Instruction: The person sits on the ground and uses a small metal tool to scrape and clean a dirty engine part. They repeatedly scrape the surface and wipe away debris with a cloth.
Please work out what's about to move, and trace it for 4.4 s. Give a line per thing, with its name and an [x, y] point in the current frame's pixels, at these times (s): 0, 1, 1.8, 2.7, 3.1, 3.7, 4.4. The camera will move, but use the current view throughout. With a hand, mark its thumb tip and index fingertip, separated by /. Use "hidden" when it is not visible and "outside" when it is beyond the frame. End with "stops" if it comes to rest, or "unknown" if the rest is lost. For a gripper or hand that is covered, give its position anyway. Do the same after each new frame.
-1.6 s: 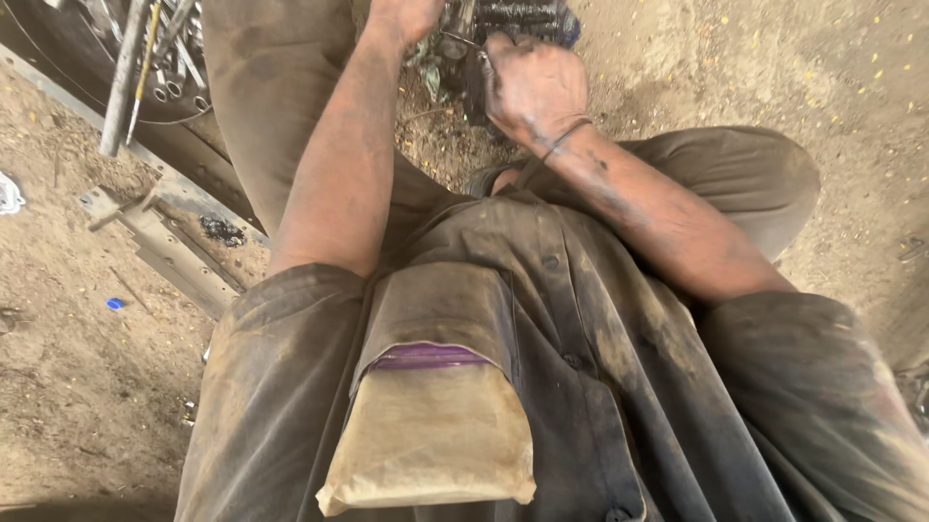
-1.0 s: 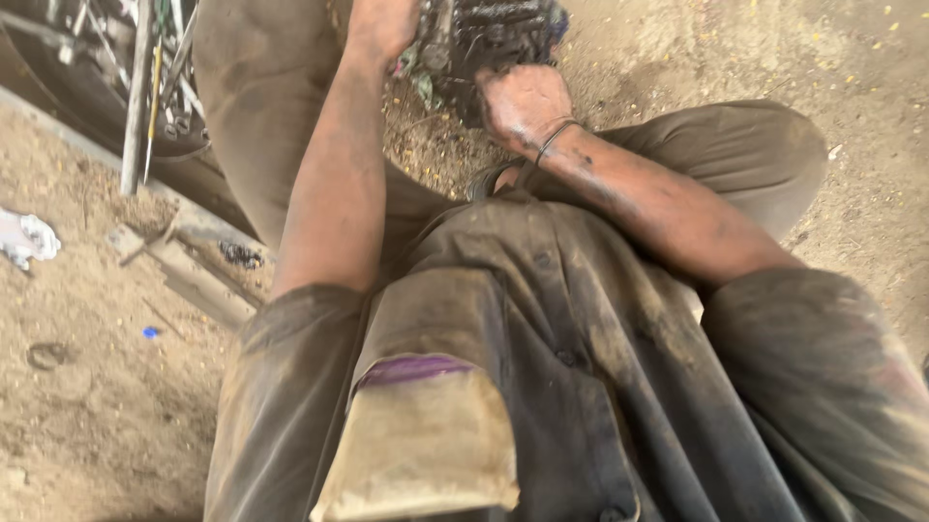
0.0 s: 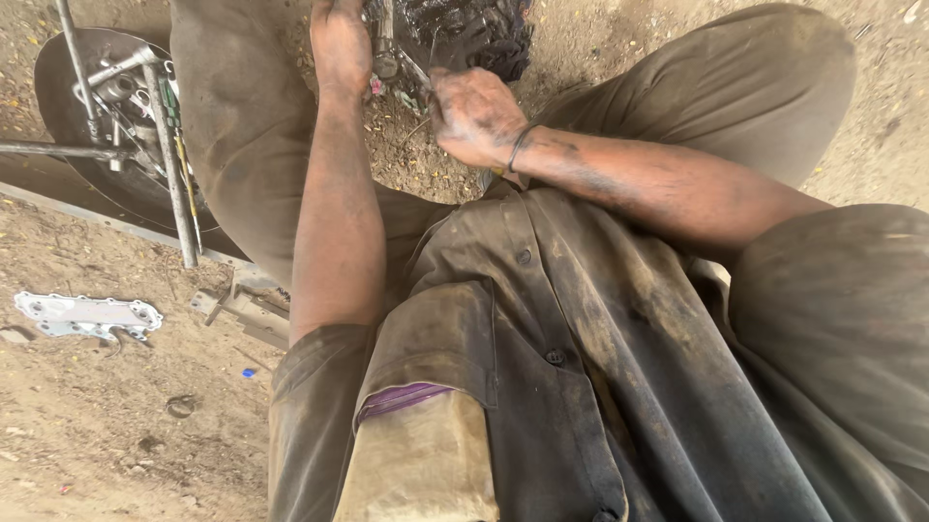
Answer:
greasy black engine part: [440, 32] [445, 29] [444, 31] [427, 35] [434, 27] [425, 38] [413, 46]
thin metal scraper with yellow handle: [420, 73] [420, 81] [421, 87] [527, 98] hidden hidden hidden
left hand: outside outside outside [319, 15]/[337, 33] outside [379, 43]/[354, 13] [343, 46]/[329, 31]
right hand: [443, 99]/[441, 101] [431, 104]/[428, 114] [433, 110]/[432, 118] [495, 74]/[500, 79] [468, 67]/[475, 62] [480, 92]/[489, 108] [489, 96]/[498, 107]

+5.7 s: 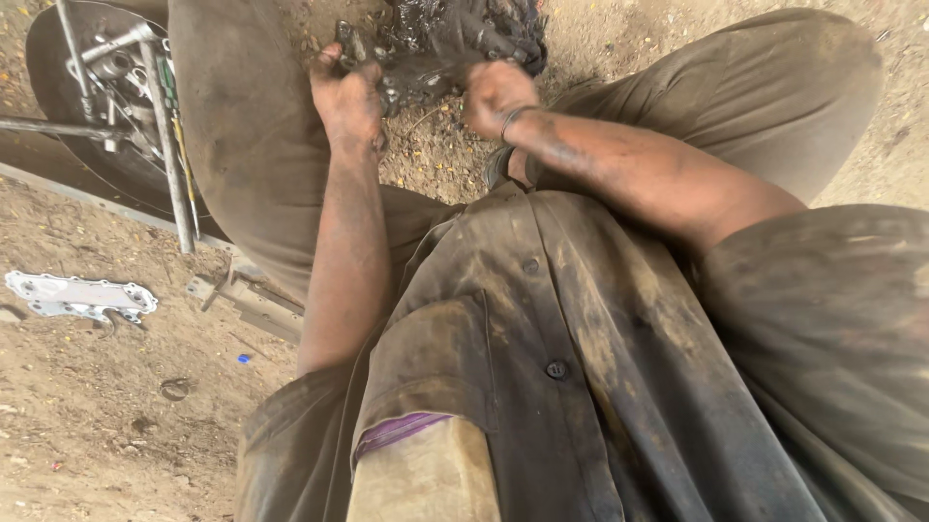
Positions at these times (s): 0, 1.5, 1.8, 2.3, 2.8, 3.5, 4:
left hand: [373, 66]/[337, 35] [387, 69]/[358, 30] [387, 66]/[357, 27] [388, 63]/[362, 24] [389, 53]/[356, 21] [384, 42]/[356, 21] [385, 44]/[356, 24]
right hand: [487, 87]/[487, 97] [457, 71]/[460, 83] [450, 73]/[457, 92] [455, 86]/[436, 71] [456, 91]/[448, 61] [464, 101]/[433, 54] [465, 101]/[436, 56]

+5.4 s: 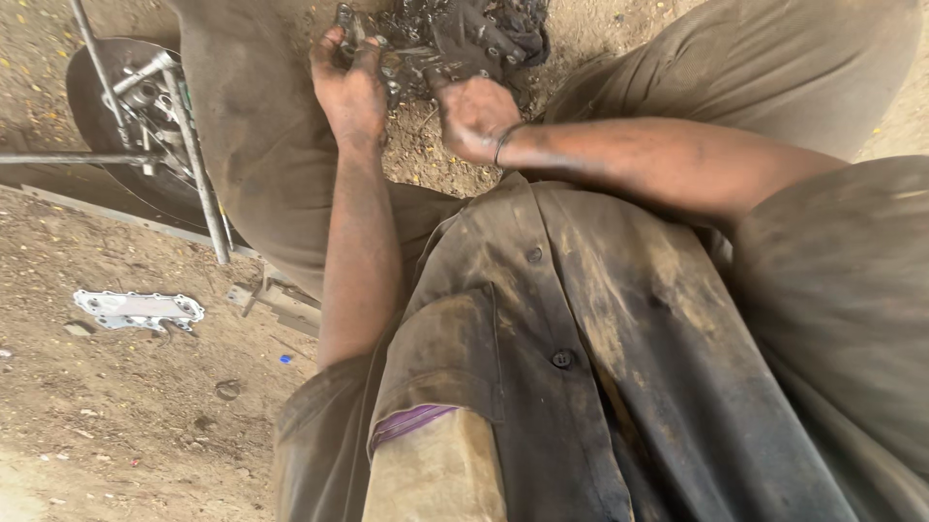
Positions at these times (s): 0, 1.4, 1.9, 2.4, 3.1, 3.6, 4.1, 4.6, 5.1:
thin metal scraper with yellow handle: [428, 61] [428, 57] [430, 53] [427, 61] [416, 92] [416, 95] [421, 89] [427, 83] [431, 83]
right hand: [452, 103]/[446, 89] [463, 105]/[443, 80] [460, 100]/[430, 81] [454, 86]/[463, 105] [460, 115]/[442, 104] [443, 113]/[428, 107] [463, 103]/[444, 94] [459, 107]/[437, 84] [461, 96]/[438, 79]

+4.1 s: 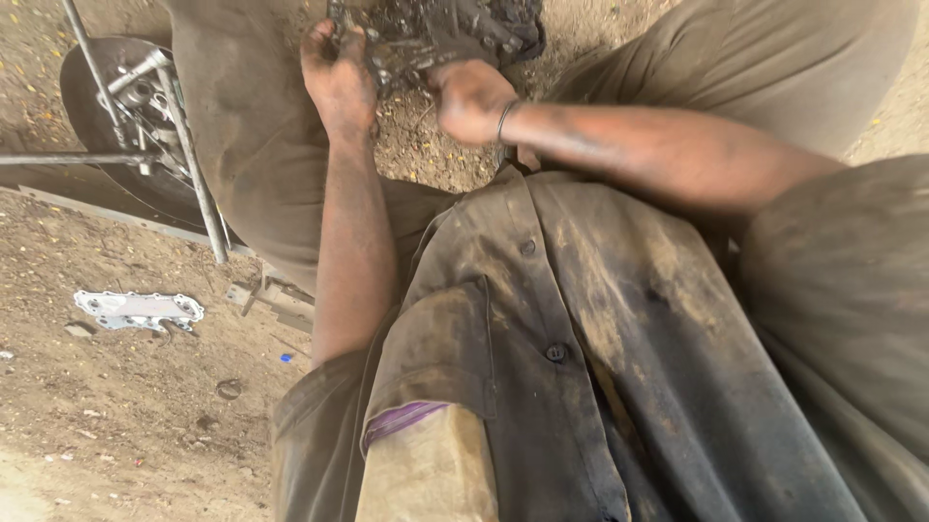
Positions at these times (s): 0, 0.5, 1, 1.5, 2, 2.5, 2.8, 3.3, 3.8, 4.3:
thin metal scraper with yellow handle: [414, 83] [419, 77] [423, 76] [417, 83] [452, 81] [416, 66] [430, 48] stops
right hand: [456, 96]/[436, 88] [452, 100]/[429, 78] [454, 89]/[431, 72] [446, 92]/[434, 88] [432, 50]/[425, 50] [469, 90]/[442, 62] [477, 87]/[464, 59] [471, 79]/[464, 70] [454, 83]/[453, 79] [478, 89]/[443, 45]

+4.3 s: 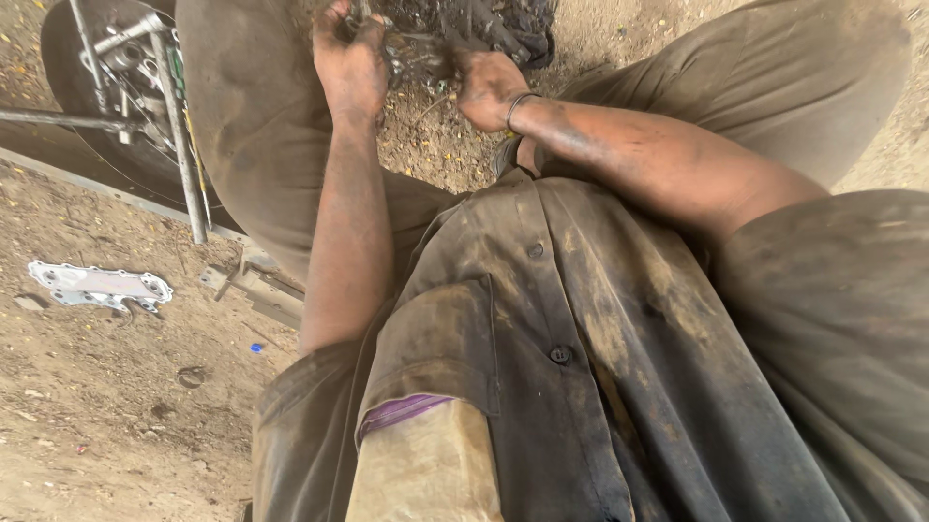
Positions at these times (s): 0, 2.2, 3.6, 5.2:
right hand: [485, 96]/[454, 49] [481, 95]/[455, 46] [503, 42]/[473, 27] outside

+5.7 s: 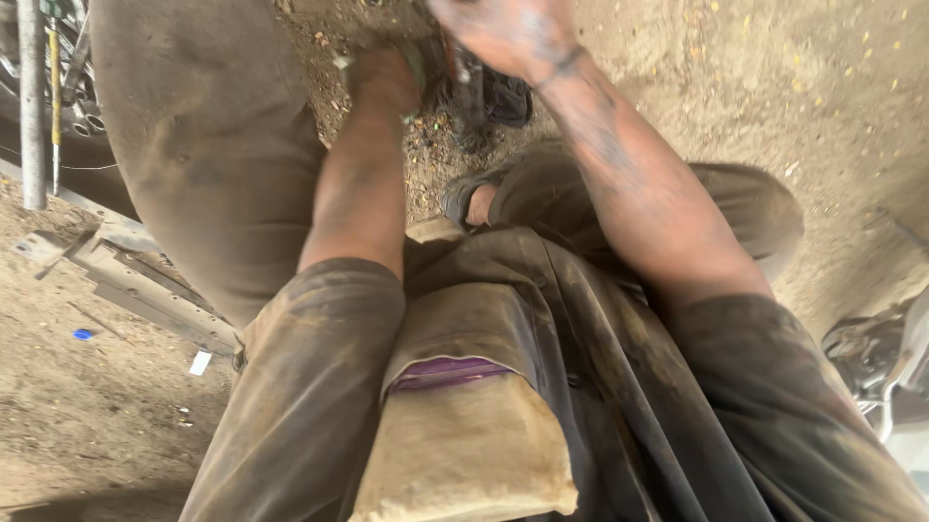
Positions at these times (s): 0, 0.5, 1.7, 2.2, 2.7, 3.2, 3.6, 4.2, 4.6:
greasy black engine part: [475, 60] [479, 54] [507, 61] [436, 44] [463, 28] [417, 43] [410, 58] stops
thin metal scraper with yellow handle: hidden hidden hidden hidden hidden [447, 94] [403, 94] [407, 83] [397, 65]
crumpled green rag: [411, 67] [409, 54] [336, 268] hidden hidden hidden hidden hidden hidden
left hand: [407, 81]/[402, 36] [419, 41]/[397, 8] [400, 43]/[360, 9] outside/[387, 14] [420, 13]/[431, 33] outside/[350, 12] [346, 4]/[344, 10] [346, 8]/[345, 11] [352, 3]/[349, 5]

